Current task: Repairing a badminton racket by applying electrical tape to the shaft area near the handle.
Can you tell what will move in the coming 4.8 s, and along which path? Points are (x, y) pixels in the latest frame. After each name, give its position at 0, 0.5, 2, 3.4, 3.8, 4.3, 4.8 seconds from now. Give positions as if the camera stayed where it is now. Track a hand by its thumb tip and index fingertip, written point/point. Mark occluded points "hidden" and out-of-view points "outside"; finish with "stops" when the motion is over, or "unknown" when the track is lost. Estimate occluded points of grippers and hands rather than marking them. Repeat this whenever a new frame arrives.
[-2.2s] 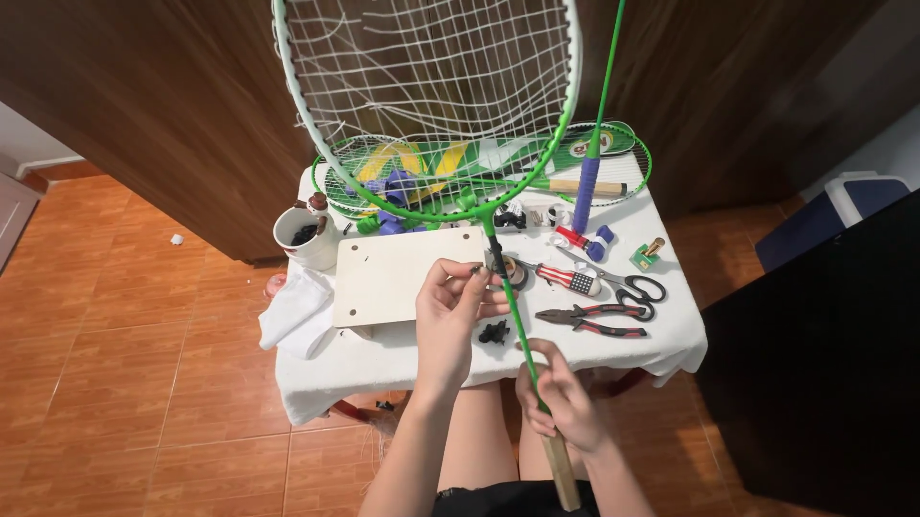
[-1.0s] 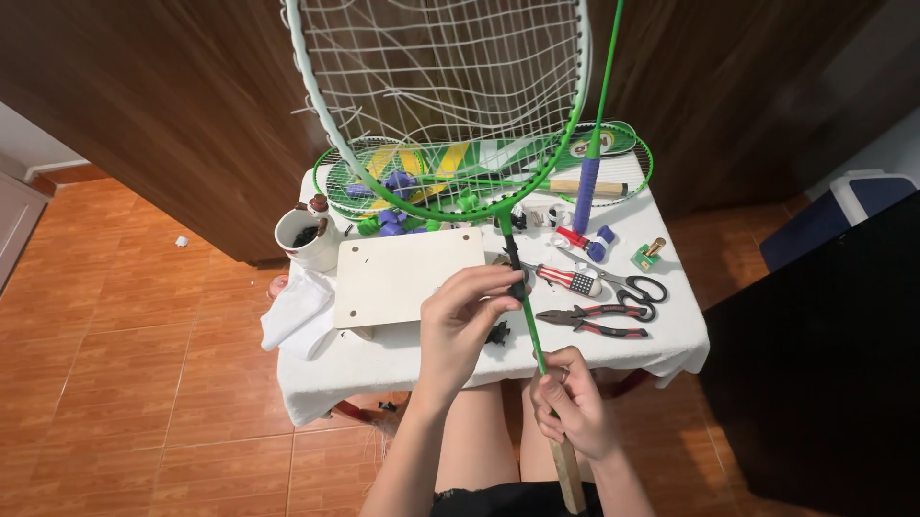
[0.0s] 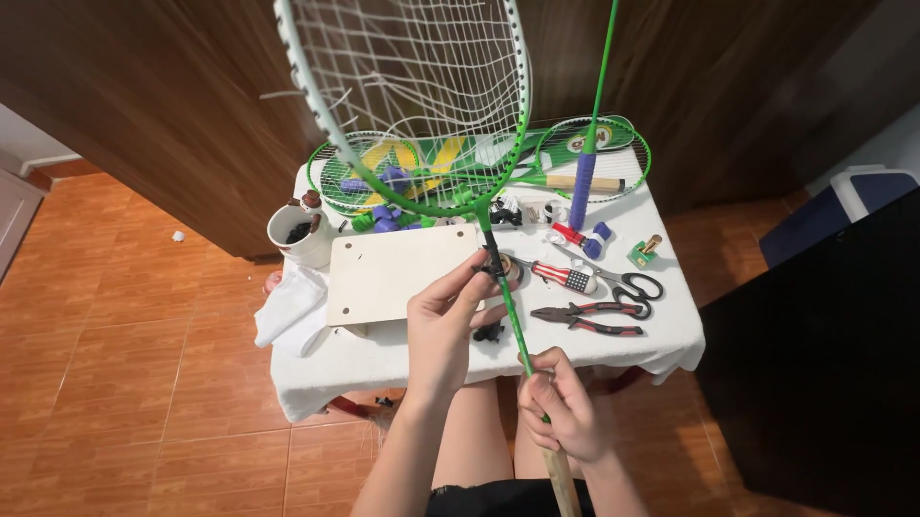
green and white badminton racket with broken strings: (482, 207) (482, 218) (517, 203) (495, 218) (472, 226) (497, 207) (490, 214)
strip of black tape: (493, 256) (495, 265) (519, 259) (503, 259) (484, 263) (503, 256) (498, 258)
left hand: (482, 277)/(485, 251) (491, 286)/(490, 287) (494, 285)/(491, 283) (494, 278)/(494, 269) (474, 270)/(477, 274) (484, 279)/(488, 276) (495, 289)/(491, 261)
right hand: (539, 380)/(530, 374) (533, 379)/(526, 375) (561, 364)/(533, 384) (532, 354)/(515, 334) (518, 369)/(517, 339) (537, 363)/(518, 337) (535, 372)/(518, 344)

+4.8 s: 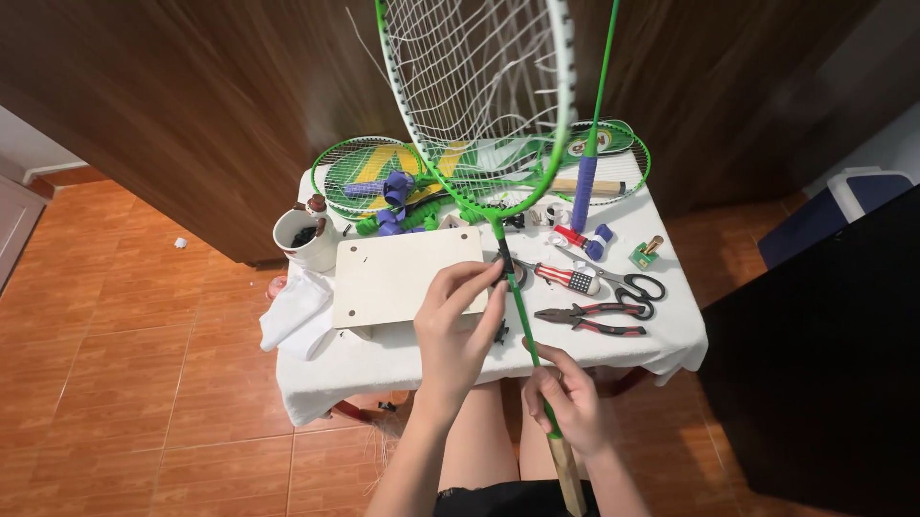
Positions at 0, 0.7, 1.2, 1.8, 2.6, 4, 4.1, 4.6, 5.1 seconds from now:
green and white badminton racket with broken strings: (494, 215) (488, 219) (476, 229) (464, 246) (482, 225) (494, 228) (490, 231) (498, 226) (507, 222)
strip of black tape: (505, 258) (501, 263) (491, 268) (479, 278) (492, 271) (504, 264) (500, 267) (503, 264) (516, 260)
left hand: (502, 289)/(498, 261) (502, 285)/(501, 272) (484, 280)/(482, 285) (469, 277)/(469, 281) (467, 275)/(477, 275) (500, 286)/(496, 277) (494, 281)/(489, 281) (485, 274)/(485, 273) (512, 297)/(504, 262)
right hand: (541, 372)/(524, 344) (539, 373)/(521, 350) (520, 383)/(518, 372) (538, 378)/(513, 401) (548, 376)/(527, 387) (529, 386)/(524, 351) (532, 377)/(531, 355) (548, 368)/(521, 366) (551, 364)/(525, 360)

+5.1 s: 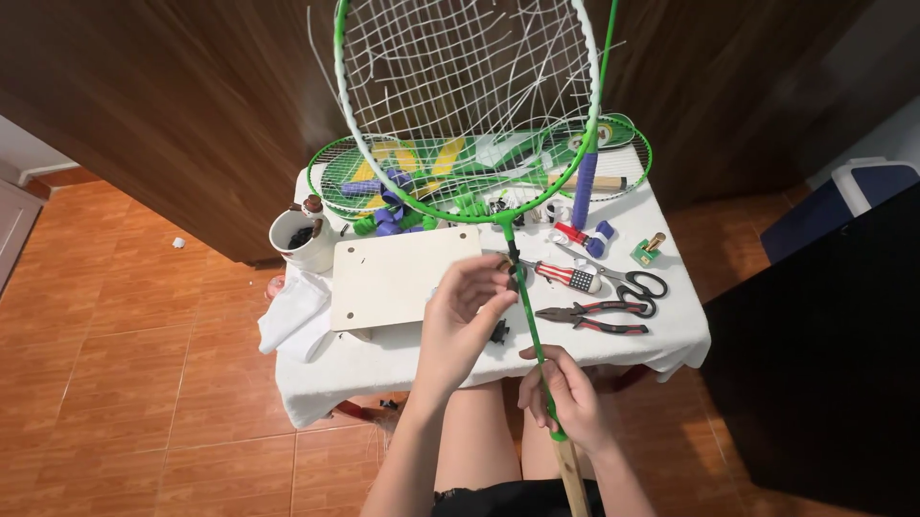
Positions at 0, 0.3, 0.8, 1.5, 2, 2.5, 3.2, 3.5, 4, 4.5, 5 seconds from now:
green and white badminton racket with broken strings: (505, 220) (498, 225) (480, 234) (484, 235) (500, 228) (499, 231) (477, 247) (475, 244) (503, 229) (492, 237) (487, 243)
strip of black tape: (513, 258) (507, 261) (487, 268) (491, 268) (508, 265) (511, 272) (485, 277) (481, 274) (500, 269) (498, 270) (493, 275)
left hand: (510, 296)/(501, 261) (505, 282)/(504, 263) (480, 271)/(490, 270) (480, 272)/(493, 265) (496, 284)/(501, 270) (509, 288)/(509, 249) (482, 276)/(489, 277) (476, 274)/(481, 272) (476, 272)/(497, 265) (503, 283)/(493, 257) (485, 269)/(490, 278)
right hand: (549, 363)/(524, 359) (547, 365)/(520, 363) (530, 378)/(509, 373) (549, 374)/(521, 374) (548, 366)/(529, 370) (547, 364)/(528, 367) (540, 377)/(521, 396) (532, 380)/(522, 360) (543, 366)/(531, 359) (539, 374)/(527, 369) (539, 379)/(522, 394)

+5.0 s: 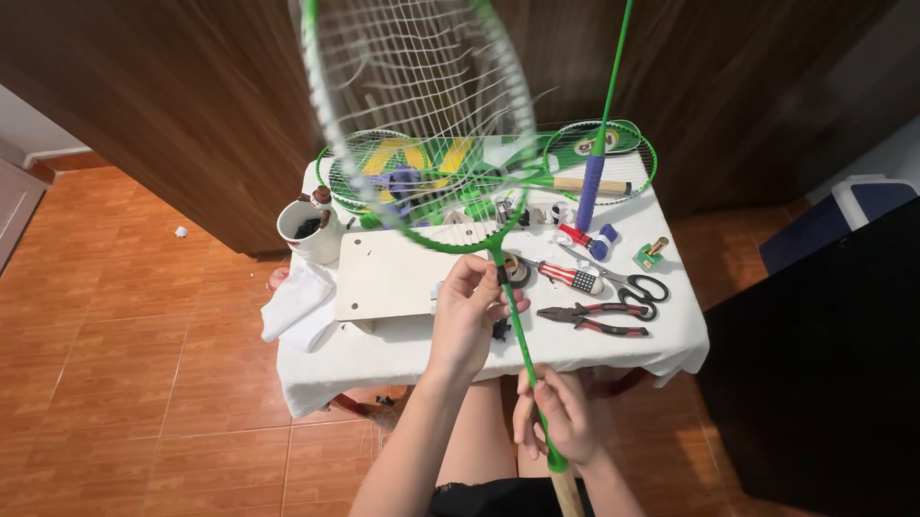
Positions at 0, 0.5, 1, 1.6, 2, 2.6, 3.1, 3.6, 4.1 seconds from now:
green and white badminton racket with broken strings: (493, 243) (485, 243) (490, 239) (515, 232) (512, 233) (502, 246) (506, 247) (493, 257) (535, 240)
strip of black tape: (499, 274) (492, 273) (492, 268) (516, 268) (522, 283) (509, 275) (511, 274) (495, 276) (494, 270)
left hand: (492, 268)/(496, 278) (487, 265)/(488, 270) (481, 260)/(484, 265) (510, 300)/(507, 262) (512, 295)/(515, 261) (504, 281)/(492, 274) (506, 278)/(505, 274) (494, 270)/(499, 273) (485, 267)/(487, 262)
right hand: (542, 380)/(524, 394) (525, 386)/(530, 376) (545, 379)/(520, 381) (557, 376)/(530, 381) (556, 376)/(529, 381) (553, 382)/(528, 387) (538, 384)/(529, 371) (551, 391)/(521, 398) (574, 373)/(540, 394)

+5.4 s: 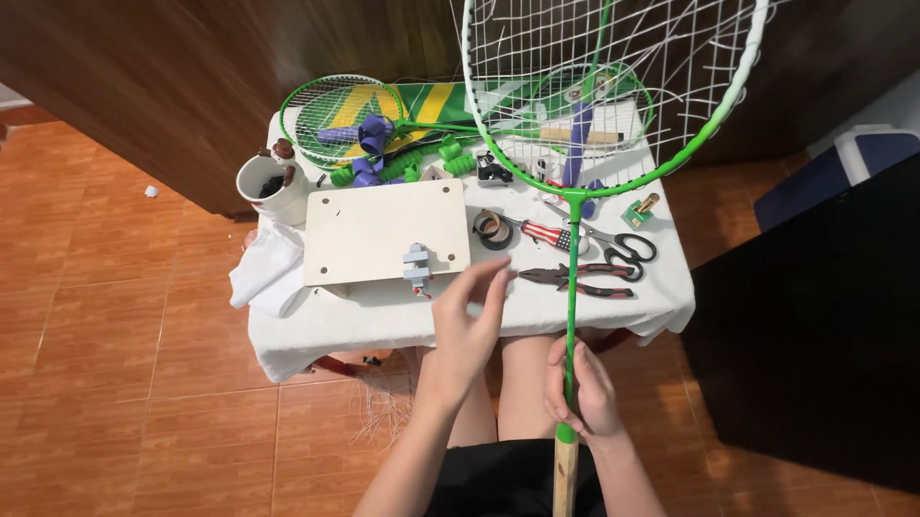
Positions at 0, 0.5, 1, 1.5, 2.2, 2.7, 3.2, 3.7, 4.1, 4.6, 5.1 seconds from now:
green and white badminton racket with broken strings: (575, 197) (571, 205) (569, 213) (518, 228) (576, 215) (577, 210) (576, 209) (581, 209) (579, 211) (565, 211) (530, 197)
left hand: (504, 276)/(505, 256) (561, 238)/(570, 225) (558, 239)/(572, 237) (559, 243)/(567, 240) (477, 298)/(474, 290) (467, 295)/(463, 301) (480, 310)/(476, 299) (486, 302)/(484, 298) (484, 326)/(490, 296) (518, 304)/(516, 296) (538, 244)/(551, 228)
right hand: (587, 345)/(553, 359) (588, 352)/(550, 369) (590, 359)/(556, 381) (560, 368)/(534, 393) (589, 357)/(560, 377) (588, 352)/(559, 372) (588, 352)/(558, 370) (591, 355)/(561, 371) (591, 356)/(559, 371) (578, 346)/(545, 345) (568, 354)/(532, 337)

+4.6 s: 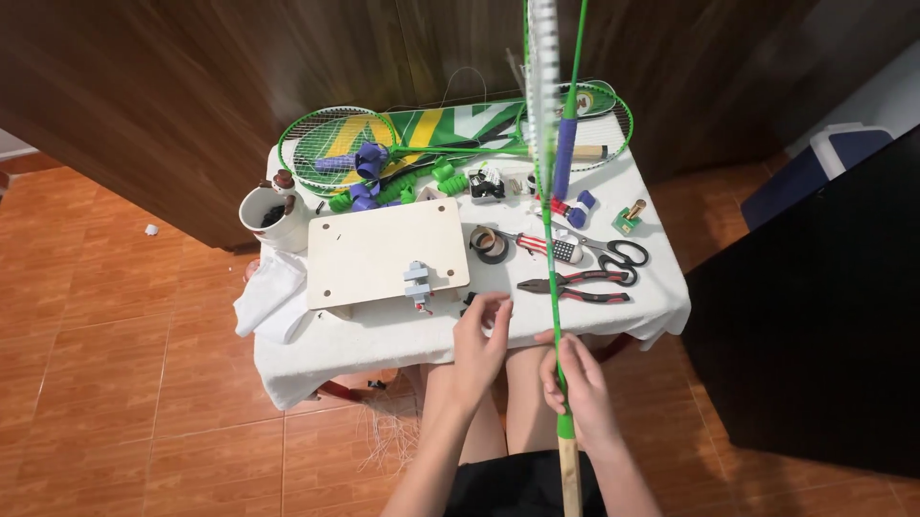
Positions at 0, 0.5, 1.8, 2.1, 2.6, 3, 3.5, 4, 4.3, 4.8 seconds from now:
green and white badminton racket with broken strings: (546, 213) (511, 201) (415, 156) (343, 182) (298, 198) (312, 191) (330, 167) (366, 142) (375, 139) (394, 131)
roll of black electrical tape: (489, 244) (489, 244) (489, 244) (489, 244) (489, 244) (493, 247) (523, 232) (548, 274) (490, 280) (453, 302)
left hand: (508, 305)/(506, 297) (521, 244)/(533, 229) (486, 339)/(492, 310) (427, 328)/(439, 334) (375, 344)/(388, 342) (376, 341)/(389, 340) (394, 333)/(406, 326) (419, 333)/(430, 324) (445, 335)/(436, 310) (459, 340)/(443, 303)
right hand: (567, 341)/(536, 342) (557, 348)/(523, 335) (482, 398)/(496, 358) (502, 407)/(488, 374) (496, 269)/(498, 249) (501, 265)/(504, 254) (524, 260)/(521, 235) (551, 268)/(552, 273) (530, 285)/(510, 274) (485, 338)/(475, 322)

